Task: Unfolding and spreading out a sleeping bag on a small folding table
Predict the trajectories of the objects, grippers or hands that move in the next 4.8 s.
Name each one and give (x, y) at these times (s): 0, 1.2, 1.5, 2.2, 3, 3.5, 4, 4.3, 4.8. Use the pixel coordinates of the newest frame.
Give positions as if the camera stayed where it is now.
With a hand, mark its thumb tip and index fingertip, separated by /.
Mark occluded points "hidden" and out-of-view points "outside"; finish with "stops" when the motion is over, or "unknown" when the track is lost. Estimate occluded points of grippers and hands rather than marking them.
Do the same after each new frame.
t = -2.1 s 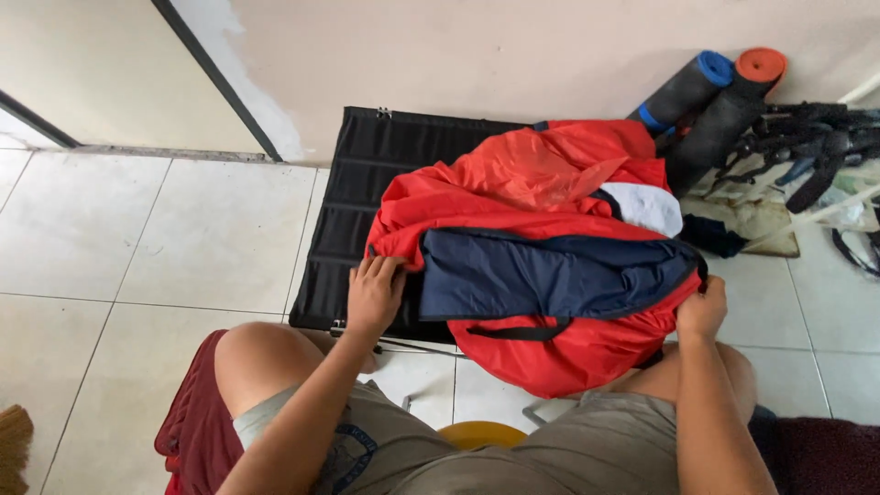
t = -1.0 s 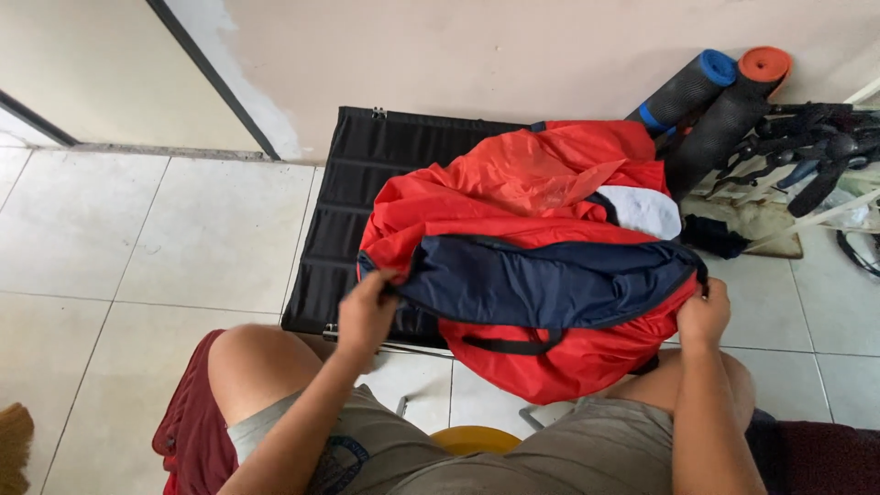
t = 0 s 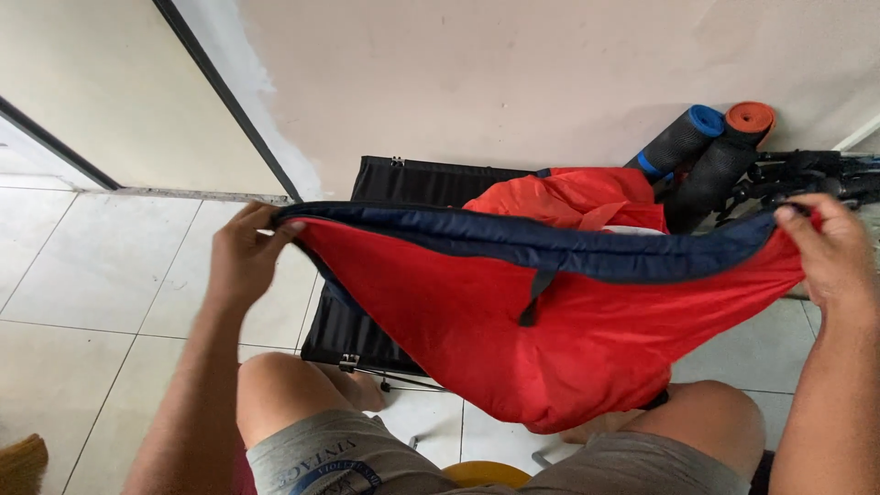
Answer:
red and navy sleeping bag: (550, 296) (539, 295) (534, 302) (536, 289) (485, 273) (606, 210) (502, 258) (501, 248) (699, 241)
left hand: (299, 223)/(288, 227) (276, 277)/(294, 261) (307, 304)/(323, 308) (460, 227)/(450, 248) (313, 178)/(323, 189) (492, 35)/(514, 46) (334, 146)/(338, 159) (284, 181)/(285, 199) (494, 206)/(493, 213)
right hand: (783, 210)/(787, 202) (758, 198)/(757, 201) (711, 222)/(710, 228) (570, 284)/(588, 238) (693, 303)/(681, 299) (683, 316)/(691, 311) (494, 340)/(502, 307) (548, 299)/(556, 287) outside

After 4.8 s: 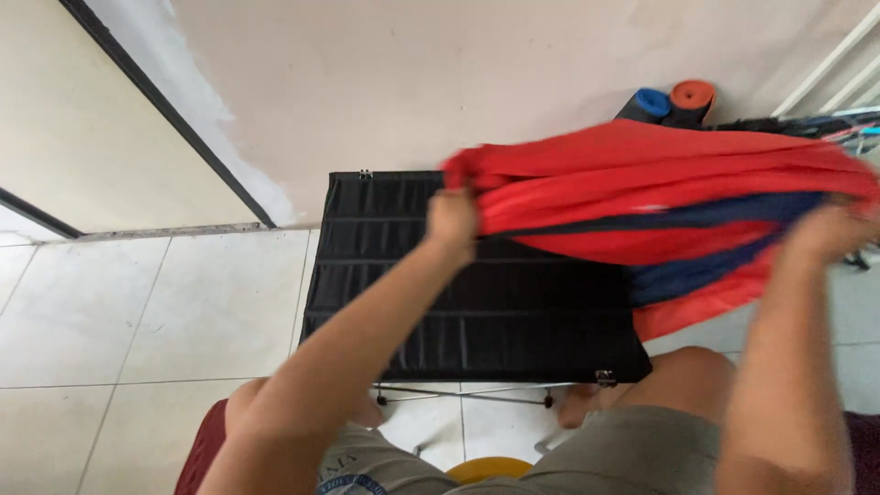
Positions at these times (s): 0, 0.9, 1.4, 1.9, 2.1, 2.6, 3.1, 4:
red and navy sleeping bag: (660, 213) (691, 279) (557, 229) (481, 259) (478, 261) (483, 259) (461, 246) (467, 259)
left hand: (467, 203)/(467, 211) (534, 190)/(537, 205) (334, 201)/(336, 192) (416, 304)/(398, 250) (458, 316)/(457, 277) (396, 205)/(401, 188) (297, 185)/(293, 184) (279, 238)/(281, 232)
right hand: (827, 193)/(857, 194) (842, 276)/(837, 266) (750, 183)/(749, 179) (511, 274)/(513, 268) (501, 268)/(504, 259) (533, 272)/(534, 221) (661, 293)/(667, 298) (633, 260)/(632, 242)

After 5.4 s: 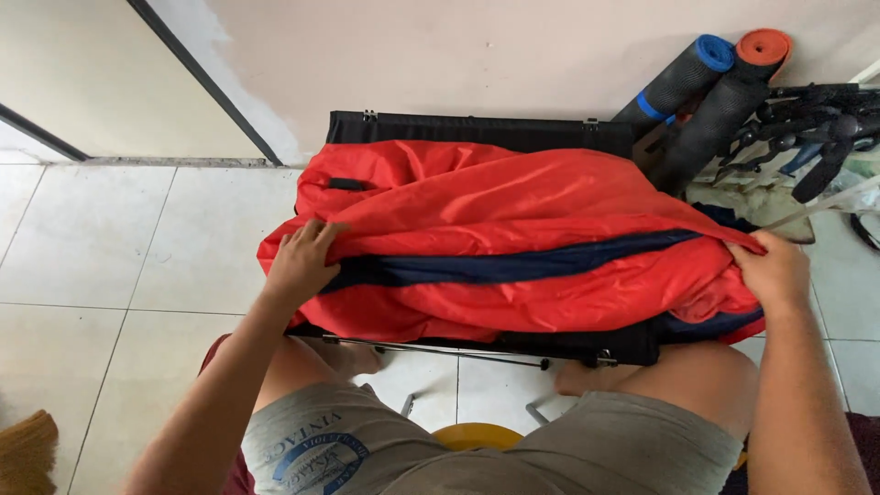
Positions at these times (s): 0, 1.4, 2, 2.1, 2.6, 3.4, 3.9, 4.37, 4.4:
red and navy sleeping bag: (502, 241) (468, 242) (474, 236) (475, 236) (475, 235) (472, 237) (479, 234) (552, 222) (544, 218)
left hand: (337, 264)/(344, 226) (355, 301)/(359, 297) (345, 257)/(344, 251) (336, 247)/(335, 242) (295, 216)/(297, 210) (284, 223)/(288, 218) (289, 201)/(293, 197) (259, 177)/(257, 167) (240, 171)/(236, 159)
right hand: (727, 241)/(741, 252) (656, 260)/(659, 255) (633, 274)/(637, 268) (634, 266)/(640, 265) (630, 296)/(626, 289) (637, 290)/(633, 287) (667, 287)/(664, 273) outside/(878, 205) (850, 235)/(844, 214)

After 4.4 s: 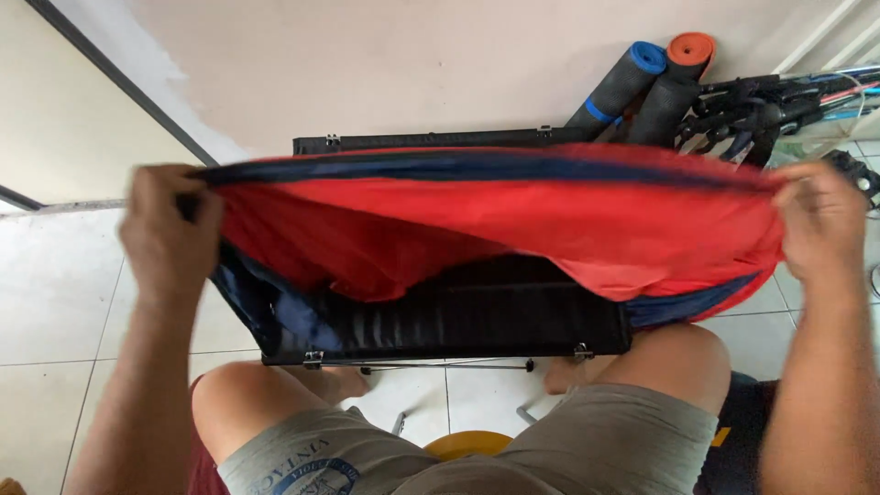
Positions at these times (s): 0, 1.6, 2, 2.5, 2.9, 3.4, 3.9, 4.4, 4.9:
red and navy sleeping bag: (502, 217) (434, 135) (451, 240) (448, 231) (450, 235) (451, 255) (416, 219) (432, 249) (449, 252)
left hand: (202, 200)/(196, 187) (22, 139)/(7, 145) (150, 337)/(157, 317) (193, 275)/(202, 268) (267, 317)/(276, 306) (273, 333)/(272, 327) outside (75, 325)/(84, 318) (262, 329)/(235, 304)
right hand: (775, 207)/(768, 189) (735, 185)/(736, 157) (705, 325)/(703, 323) (669, 234)/(652, 227) (624, 279)/(613, 264) (643, 291)/(637, 279) unknown

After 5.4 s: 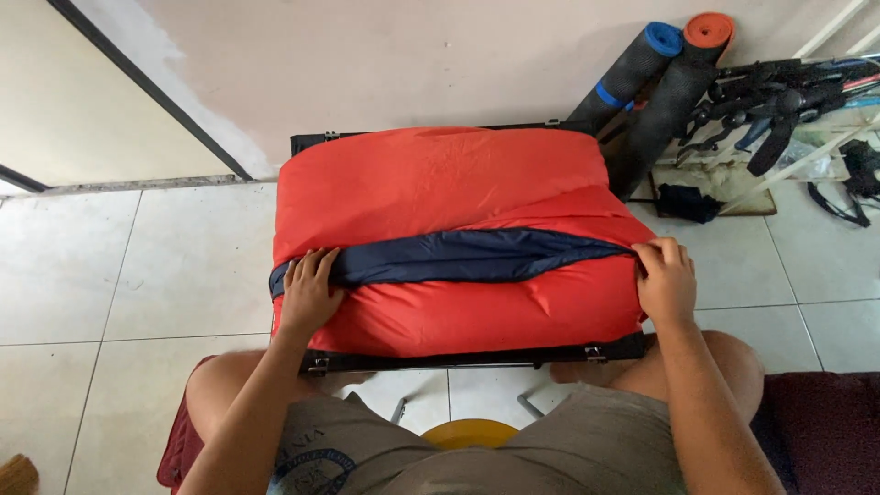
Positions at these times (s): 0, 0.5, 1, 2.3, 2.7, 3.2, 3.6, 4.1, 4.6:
red and navy sleeping bag: (454, 241) (454, 241) (454, 241) (454, 241) (453, 239) (457, 247) (451, 250) (463, 224) (444, 218)
left hand: (342, 289)/(337, 250) (367, 298)/(364, 284) (348, 275)/(346, 268) (352, 272)/(347, 270) (356, 260)/(350, 258) (349, 296)/(343, 281) (333, 317)/(332, 302) (291, 271)/(291, 266) (147, 215)/(152, 174)
right hand: (639, 260)/(637, 249) (653, 255)/(646, 242) (599, 268)/(604, 256) (609, 248)/(611, 244) (620, 243)/(621, 242) (623, 283)/(623, 279) (610, 279)/(608, 269) (682, 237)/(685, 230) (632, 276)/(641, 272)

